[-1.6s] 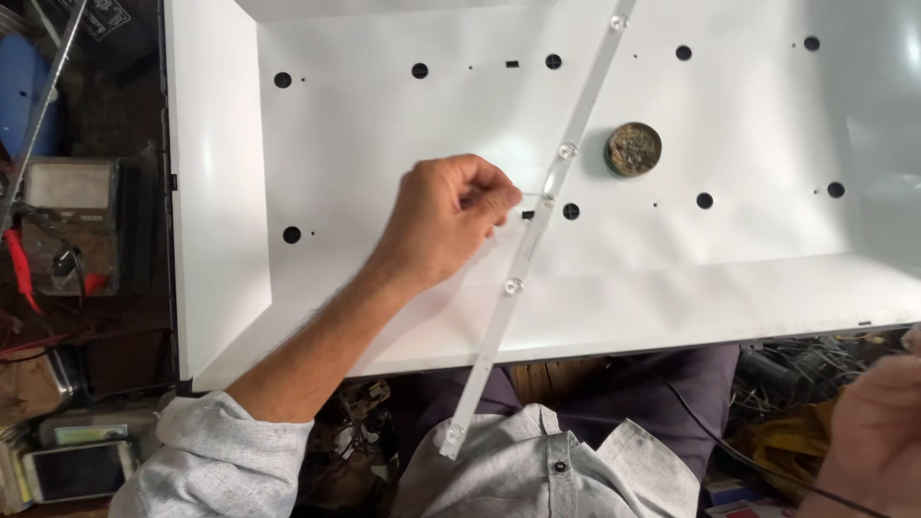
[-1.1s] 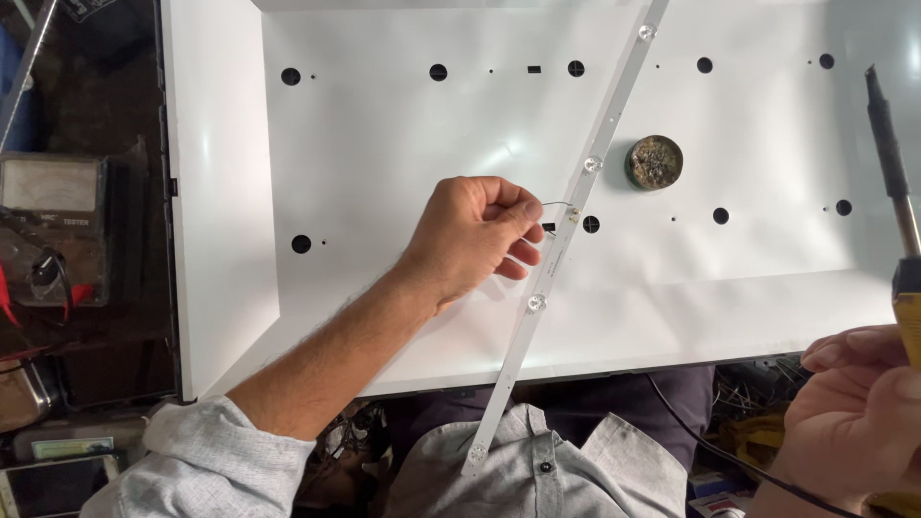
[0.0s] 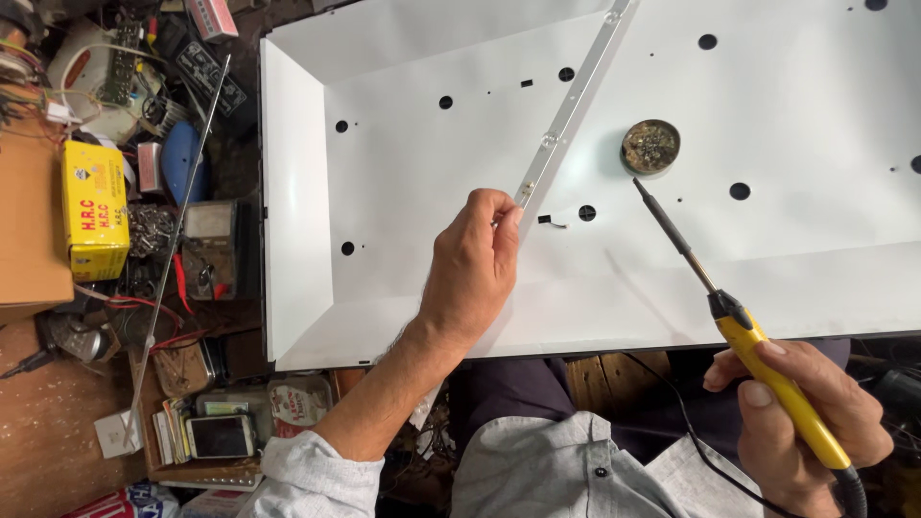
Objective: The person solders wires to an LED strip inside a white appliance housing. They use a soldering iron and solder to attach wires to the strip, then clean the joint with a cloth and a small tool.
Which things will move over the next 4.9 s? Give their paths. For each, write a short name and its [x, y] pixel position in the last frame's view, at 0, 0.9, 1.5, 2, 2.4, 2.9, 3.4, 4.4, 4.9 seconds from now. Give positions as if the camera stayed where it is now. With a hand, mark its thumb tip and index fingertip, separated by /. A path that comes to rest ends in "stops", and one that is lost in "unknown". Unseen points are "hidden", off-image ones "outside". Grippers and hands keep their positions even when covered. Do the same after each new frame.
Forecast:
long white LED strip: [550, 141] [590, 141] [615, 187] [626, 212] [631, 203] stops
yellow soldering iron: [731, 317] [765, 324] [813, 348] [735, 364] [737, 364] [743, 362] [728, 348] [693, 339] [680, 336]
left hand: [517, 212]/[507, 211] [563, 229]/[561, 235] [545, 262]/[539, 252] [555, 265]/[544, 261] [558, 247]/[548, 251] [570, 247]/[564, 252] [560, 249]/[553, 248] stops
right hand: [760, 372]/[770, 340] [786, 377]/[800, 347] [838, 415]/[851, 397] [761, 415]/[774, 386] [767, 415]/[778, 388] [785, 402]/[790, 380] [768, 381]/[769, 359] [734, 375]/[732, 345] [725, 371]/[720, 345]

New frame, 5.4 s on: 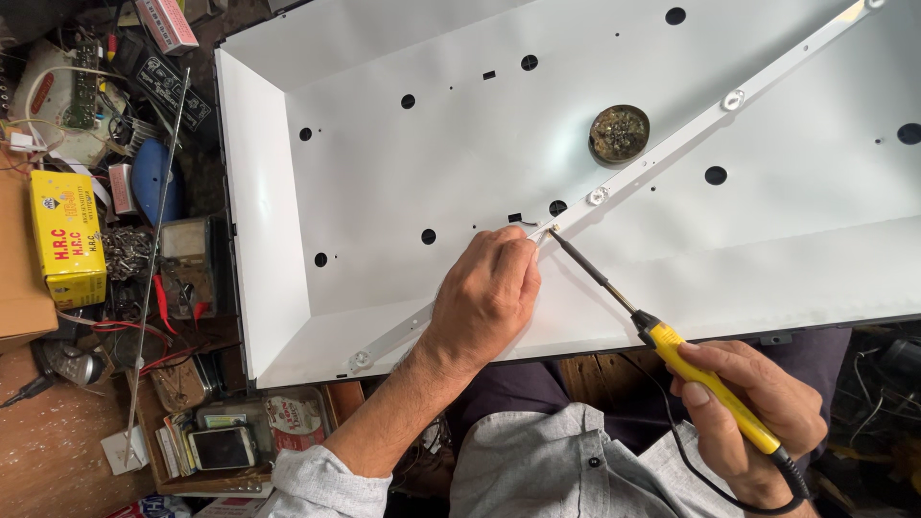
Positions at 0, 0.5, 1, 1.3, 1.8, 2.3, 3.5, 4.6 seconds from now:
yellow soldering iron: [656, 332] [652, 332] [650, 332] [690, 333] [652, 341] [649, 338] [672, 337] [663, 336]
right hand: [697, 366]/[694, 338] [693, 367]/[690, 338] [689, 372]/[689, 342] [736, 381]/[730, 349] [685, 375]/[693, 352] [675, 368]/[690, 344] [706, 372]/[714, 350] [697, 370]/[703, 348]

